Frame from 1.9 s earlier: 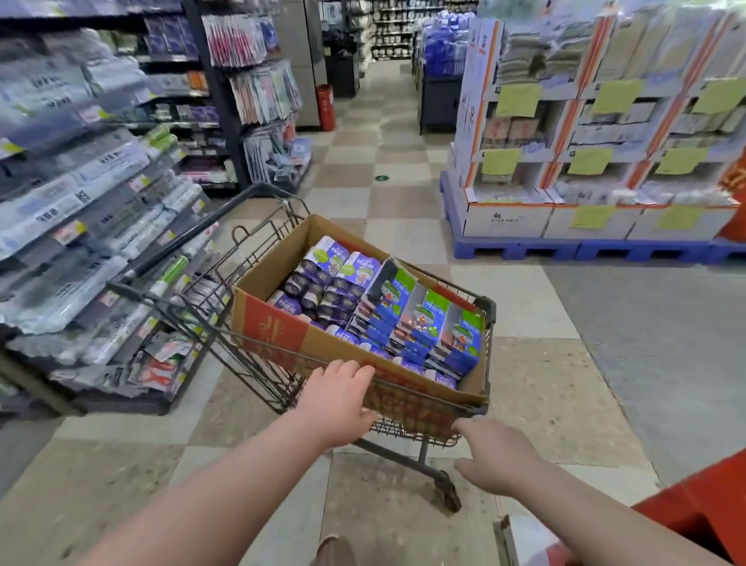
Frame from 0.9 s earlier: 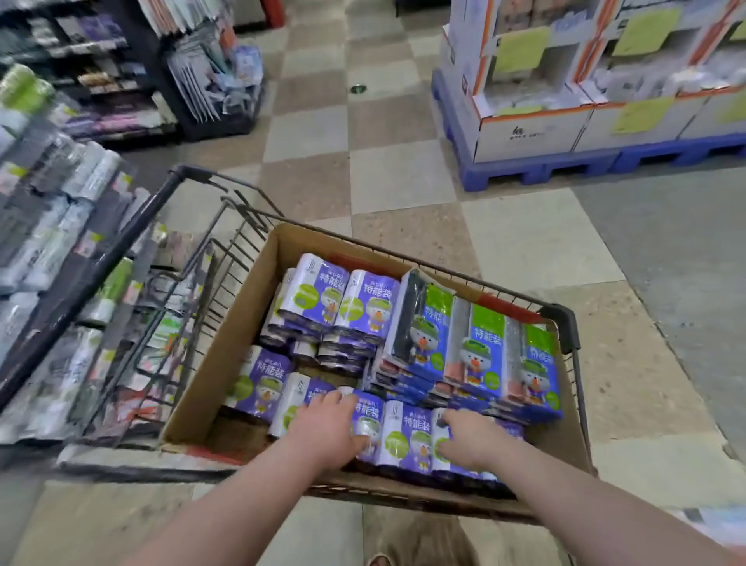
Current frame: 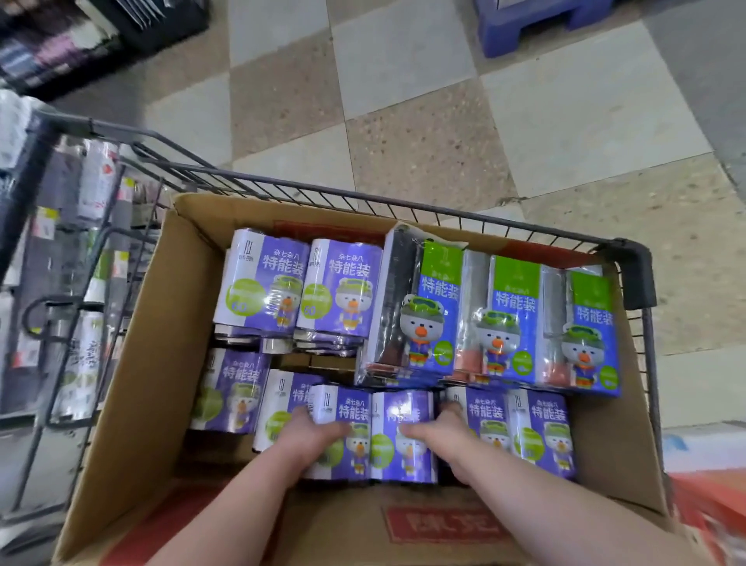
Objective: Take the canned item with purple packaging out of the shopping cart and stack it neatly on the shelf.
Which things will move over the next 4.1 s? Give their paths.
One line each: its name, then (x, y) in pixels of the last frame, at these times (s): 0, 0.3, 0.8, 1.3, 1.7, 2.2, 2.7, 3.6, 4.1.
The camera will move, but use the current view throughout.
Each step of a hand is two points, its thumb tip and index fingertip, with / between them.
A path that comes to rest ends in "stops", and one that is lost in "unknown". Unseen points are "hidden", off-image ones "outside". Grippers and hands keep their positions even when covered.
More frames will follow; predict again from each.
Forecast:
purple twin-roll pack with cartoon label: (340, 432) (359, 430) (404, 523) outside hidden hidden hidden hidden hidden
purple twin-roll pack with cartoon label: (403, 435) (427, 443) outside hidden hidden hidden hidden hidden hidden
left hand: (352, 428)/(314, 415) (368, 410)/(343, 410) (426, 522)/(412, 456) outside unknown
right hand: (396, 428)/(430, 412) (415, 435)/(422, 432) outside/(570, 563) unknown

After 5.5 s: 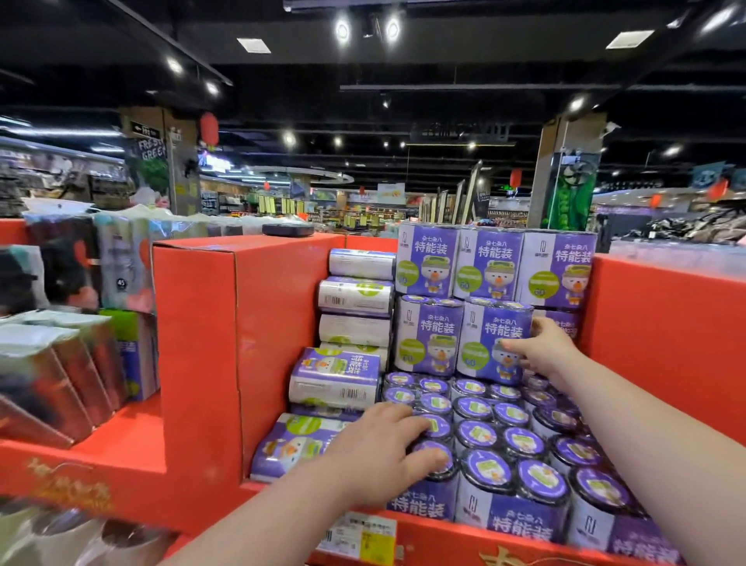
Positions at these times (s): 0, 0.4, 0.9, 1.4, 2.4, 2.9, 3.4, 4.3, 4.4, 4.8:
left hand: (444, 457)/(428, 416) (439, 450)/(430, 413) (391, 469)/(362, 427) outside unknown
right hand: (493, 349)/(510, 331) (493, 363)/(517, 345) (427, 432)/(423, 405) outside unknown

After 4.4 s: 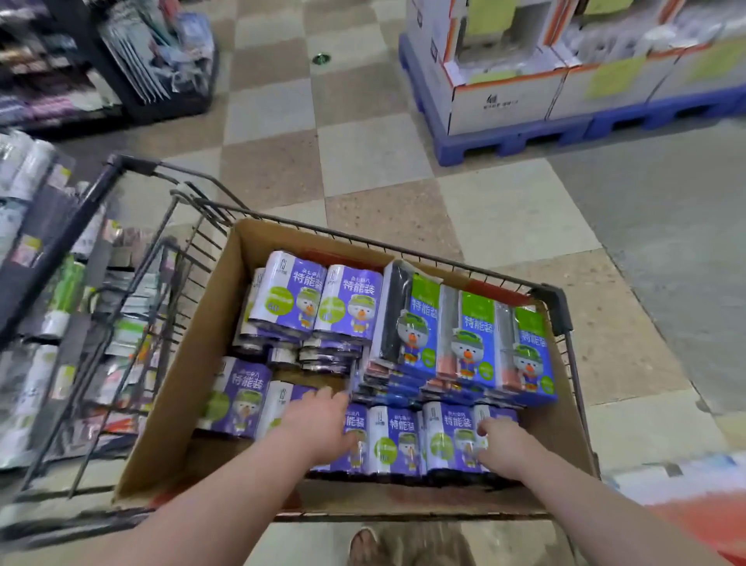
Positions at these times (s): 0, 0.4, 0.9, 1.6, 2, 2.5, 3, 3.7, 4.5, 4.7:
purple twin-roll pack with cartoon label: (346, 443) (344, 435) (338, 442) (359, 440) (394, 440) outside hidden hidden hidden hidden
purple twin-roll pack with cartoon label: (449, 436) (446, 439) (421, 445) (466, 446) (517, 472) outside hidden hidden hidden hidden
left hand: (361, 429)/(344, 394) (349, 437)/(326, 412) (348, 428)/(331, 405) (367, 440)/(351, 404) (401, 423)/(372, 382) outside unknown
right hand: (470, 451)/(479, 432) (440, 434)/(464, 431) (421, 447)/(434, 444) (456, 433)/(463, 438) (509, 463)/(525, 453) outside unknown

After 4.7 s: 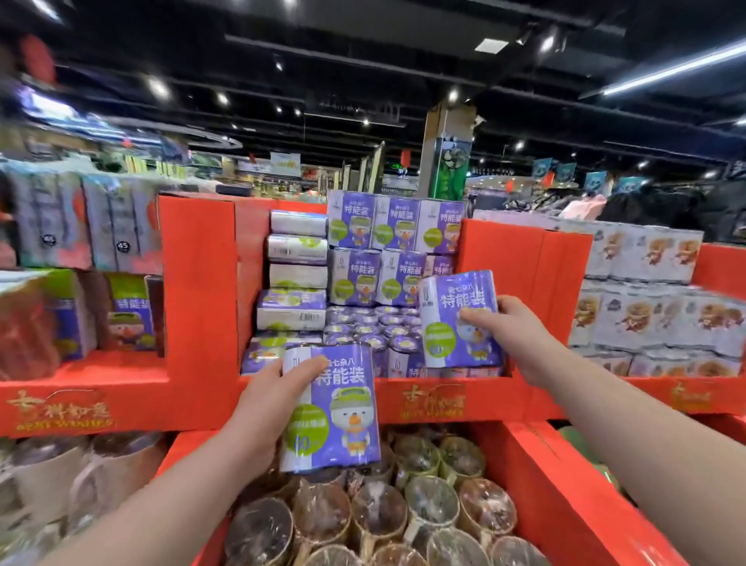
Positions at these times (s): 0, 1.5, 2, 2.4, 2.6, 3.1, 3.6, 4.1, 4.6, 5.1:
purple twin-roll pack with cartoon label: (330, 406) (367, 318) (368, 316) (373, 273) (360, 269) (356, 276) (374, 282) hidden hidden hidden
purple twin-roll pack with cartoon label: (459, 319) (452, 273) (463, 258) (463, 258) (463, 258) (463, 258) hidden hidden hidden hidden
left hand: (324, 361)/(331, 364) (344, 292)/(347, 298) (350, 289)/(341, 289) (362, 314)/(344, 292) (353, 349)/(350, 335) (336, 347)/(331, 333) (211, 445)/(188, 421) outside unknown
right hand: (450, 316)/(464, 314) (444, 272)/(444, 255) (388, 255)/(390, 245) (372, 260)/(365, 236) (360, 260)/(361, 232) (349, 279)/(349, 248) (259, 420)/(243, 399) outside unknown

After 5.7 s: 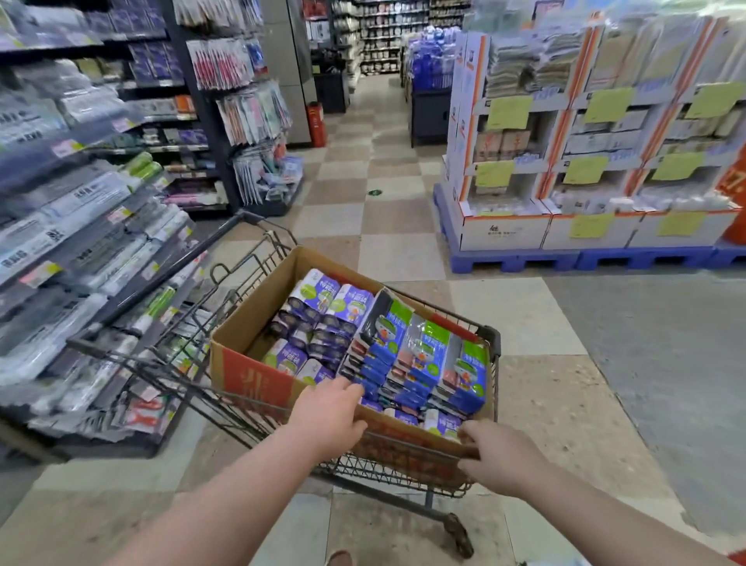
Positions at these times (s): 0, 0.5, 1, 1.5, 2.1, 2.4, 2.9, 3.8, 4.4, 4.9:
purple twin-roll pack with cartoon label: (286, 357) (286, 357) (283, 369) (293, 372) (315, 385) (318, 395) (342, 384) outside hidden hidden
purple twin-roll pack with cartoon label: hidden (396, 427) (396, 427) (396, 420) (382, 432) (399, 435) (414, 419) hidden hidden hidden
left hand: (367, 414)/(361, 387) (322, 361)/(318, 349) (291, 368)/(278, 370) (302, 365)/(295, 372) (326, 371)/(309, 381) (326, 397)/(318, 400) (347, 374)/(347, 384) outside unknown
right hand: (456, 457)/(457, 435) (403, 382)/(406, 373) (371, 388)/(380, 384) (348, 379)/(357, 382) (368, 381)/(378, 400) (387, 379)/(398, 404) (400, 377)/(408, 394) unknown

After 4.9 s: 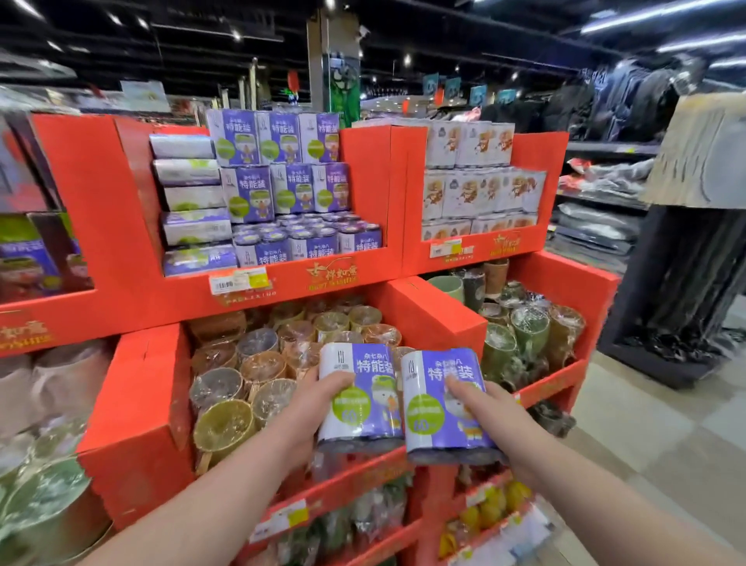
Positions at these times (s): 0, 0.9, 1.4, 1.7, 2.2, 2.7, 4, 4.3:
purple twin-roll pack with cartoon label: (360, 397) (282, 250) (235, 227) (240, 218) (310, 187) (337, 184) (345, 184) (345, 184)
purple twin-roll pack with cartoon label: (446, 404) (321, 194) (295, 192) (294, 193) (297, 181) stops
left hand: (353, 381)/(354, 374) (265, 250)/(267, 243) (218, 228)/(218, 220) (224, 218)/(225, 209) (306, 189)/(288, 171) (309, 244)/(295, 226) (294, 273)/(272, 247) (254, 331)/(219, 310)
right hand: (441, 376)/(436, 390) (320, 184)/(323, 185) (296, 193)/(305, 187) (300, 199)/(318, 185) (305, 179)/(297, 163) (336, 184)/(333, 163) (316, 264)/(307, 257) (301, 331)/(293, 325)

